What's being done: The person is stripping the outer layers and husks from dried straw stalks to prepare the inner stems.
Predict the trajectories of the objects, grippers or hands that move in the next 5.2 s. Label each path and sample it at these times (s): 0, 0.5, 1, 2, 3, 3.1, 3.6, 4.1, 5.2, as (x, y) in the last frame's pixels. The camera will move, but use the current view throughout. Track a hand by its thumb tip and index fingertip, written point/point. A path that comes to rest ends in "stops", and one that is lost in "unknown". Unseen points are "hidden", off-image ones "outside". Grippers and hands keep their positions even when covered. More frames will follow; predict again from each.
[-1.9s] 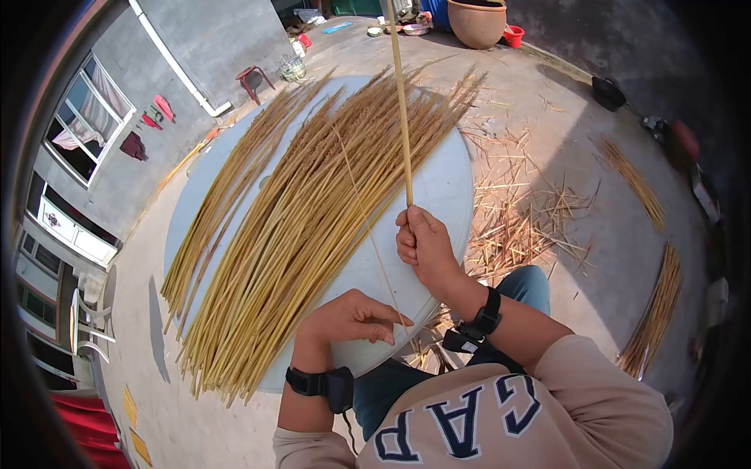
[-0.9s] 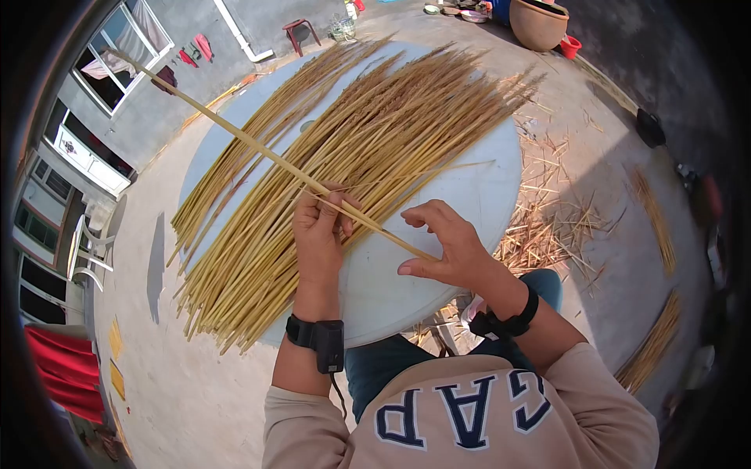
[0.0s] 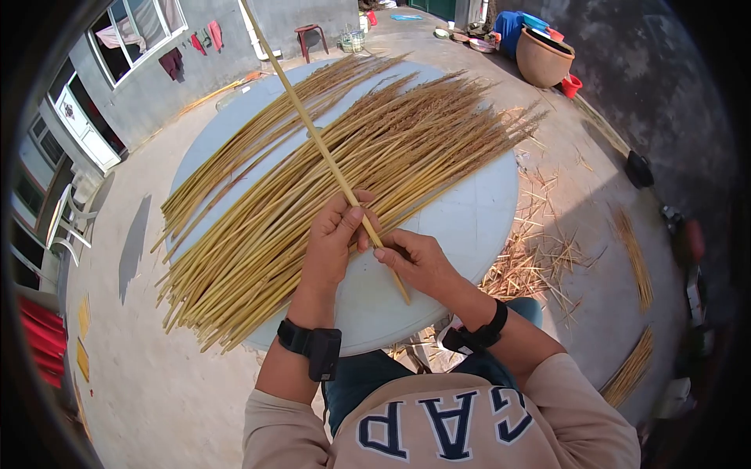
long yellow straw stalk: (324, 150) (316, 145) (315, 144) (325, 146) (435, 121) (420, 106) (337, 166) (272, 156) (319, 163)
long pale husk strip: hidden hidden hidden hidden (404, 159) (505, 221) (556, 334) stops
left hand: (358, 204)/(369, 197) (361, 209)/(368, 204) (362, 212)/(370, 208) (362, 213)/(366, 226) (416, 273)/(419, 287) (474, 294)/(468, 299) (367, 198)/(370, 198) (322, 193)/(332, 192) (336, 198)/(343, 183)
right hand: (378, 254)/(381, 248) (387, 256)/(392, 257) (388, 248)/(388, 260) (390, 246)/(386, 257) (422, 214)/(417, 232) (414, 226)/(410, 236) (398, 246)/(394, 268) (385, 263)/(393, 266) (385, 300)/(384, 292)

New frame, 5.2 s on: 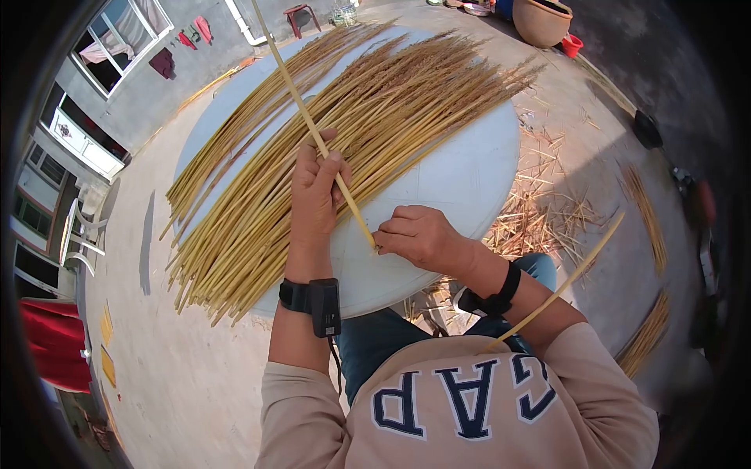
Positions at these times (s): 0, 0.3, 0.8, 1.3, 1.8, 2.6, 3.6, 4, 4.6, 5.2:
long yellow straw stalk: (307, 120) (317, 133) (326, 117) (335, 103) (336, 110) (302, 105) (318, 70) (311, 66) (307, 72) (409, 125)
left hand: (327, 151)/(334, 138) (326, 155)/(335, 131) (348, 155)/(357, 136) (371, 171)/(369, 146) (379, 184)/(375, 160) (358, 175)/(356, 147) (363, 166)/(363, 146) (363, 178)/(368, 168) (368, 169)/(362, 165) (411, 206)/(411, 216)
right hand: (387, 252)/(384, 243) (426, 186)/(427, 176) (418, 190)/(409, 195) (385, 219)/(391, 221) (392, 218)/(399, 221) (629, 122)/(612, 103) (371, 182)/(374, 181) (383, 179)/(386, 183) (392, 171)/(395, 177) (526, 83)/(515, 84)

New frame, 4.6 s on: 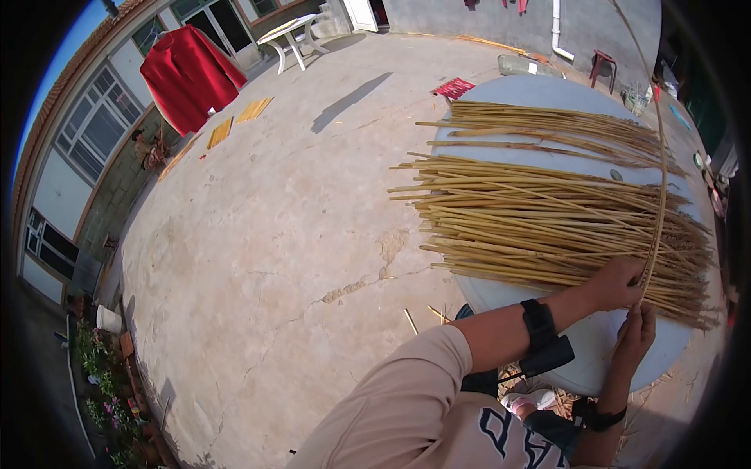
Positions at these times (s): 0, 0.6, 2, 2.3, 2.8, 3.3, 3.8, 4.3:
long yellow straw stalk: (663, 188) (680, 313) (651, 310) (643, 273) (644, 290) (631, 262) (633, 273) (633, 284)
left hand: (631, 292)/(629, 284) (634, 351)/(625, 354) (606, 358)/(593, 355) (597, 347)/(586, 355) (603, 343)/(593, 345) (601, 322)/(596, 331) (601, 328)/(597, 337) (605, 323)/(600, 328)
right hand: (635, 308)/(631, 313) (711, 341)/(707, 333) (638, 326)/(630, 330) (628, 322)/(619, 329) (616, 327)/(606, 332) (699, 351)/(689, 351) (618, 334)/(609, 326) (625, 306)/(614, 303)

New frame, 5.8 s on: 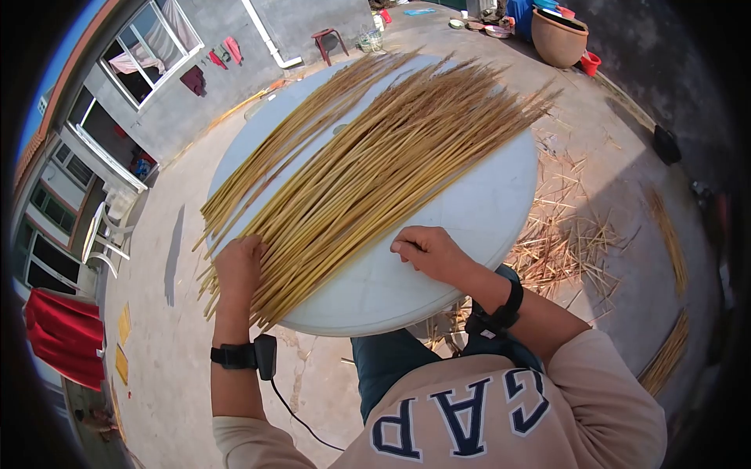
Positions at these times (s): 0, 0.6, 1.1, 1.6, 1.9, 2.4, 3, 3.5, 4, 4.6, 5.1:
reddish-husked straw stalk: (279, 169) (279, 169) (279, 169) (275, 173) (264, 156) (351, 89) (405, 118) (401, 126) (440, 120) (414, 128) (400, 131)
narrow brown husk strip: hidden hidden hidden hidden hidden hidden hidden (418, 196) (533, 283) (533, 283) hidden
left hand: (262, 244)/(257, 246) (261, 255)/(256, 253) (185, 260)/(186, 258) (210, 257)/(206, 257) (183, 255)/(184, 256) (368, 220)/(370, 226) (414, 220)/(416, 225) (414, 222)/(420, 230) (451, 281)/(453, 278) (419, 227)/(408, 202) (417, 228)/(414, 201)
right hand: (395, 248)/(396, 251) (396, 249)/(398, 252) (397, 248)/(397, 251) (394, 244)/(397, 249) (395, 244)/(398, 248) (416, 213)/(410, 218) (415, 196)/(412, 205) (421, 195)/(420, 203) (437, 179)/(430, 188) (416, 207)/(412, 209) (417, 209)/(411, 211)

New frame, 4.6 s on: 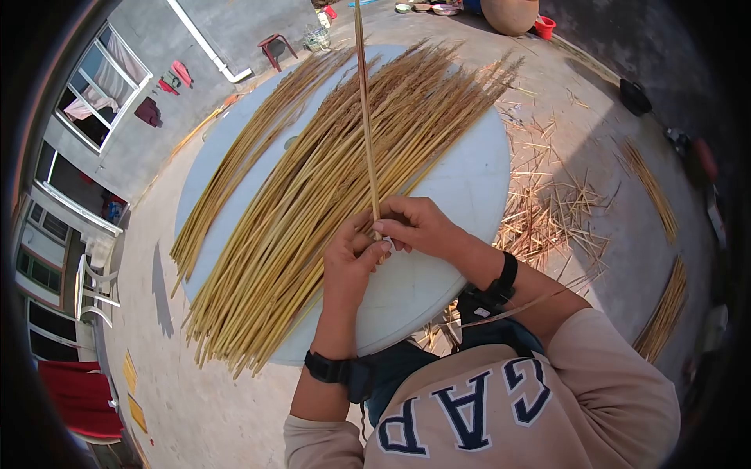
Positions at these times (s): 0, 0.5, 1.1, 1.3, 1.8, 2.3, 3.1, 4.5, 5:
reddish-husked straw stalk: (367, 129) (353, 135) (329, 127) (299, 123) (319, 135) (366, 135) (344, 138) (300, 239) hidden
bent reddish husk: hidden hidden (407, 101) (436, 102) (600, 135) hidden hidden hidden hidden
left hand: (387, 243)/(371, 215) (385, 244)/(377, 214) (364, 232)/(367, 221) (359, 229)/(362, 218) (359, 229)/(365, 216) (376, 236)/(382, 226) (369, 229)/(378, 230) (223, 331)/(223, 328) (185, 345)/(174, 324)
right hand: (379, 223)/(377, 224) (382, 223)/(376, 226) (406, 184)/(402, 193) (422, 169)/(419, 181) (568, 108)/(556, 106) (372, 206)/(373, 207) (427, 159)/(425, 172) (407, 213)/(407, 209) (408, 214)/(408, 212)

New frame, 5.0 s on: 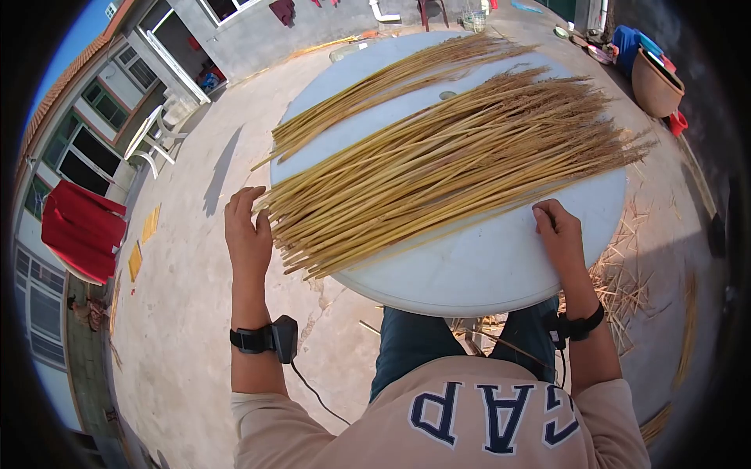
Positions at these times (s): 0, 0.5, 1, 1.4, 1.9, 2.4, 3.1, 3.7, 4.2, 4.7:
thick tan straw stalk: hidden hidden (380, 97) (374, 30) (537, 53) (566, 79) (490, 59) (512, 90) (546, 102) (547, 107)
left hand: (259, 216)/(262, 190) (286, 155)/(287, 139) (297, 157)/(291, 152) (269, 133)/(269, 134) (482, 197)/(489, 212) (497, 221)/(500, 226) (476, 205)/(487, 223) (481, 209)/(489, 230) (497, 223)/(501, 238) (502, 228)/(507, 232)
right hand: (538, 212)/(538, 210) (537, 210)/(537, 209) (538, 210)/(539, 208) (538, 209)/(540, 208) (545, 205)/(546, 204) (522, 183)/(521, 183) (528, 202)/(527, 207) (493, 291)/(493, 286) (577, 216)/(590, 184) (510, 212)/(508, 219)

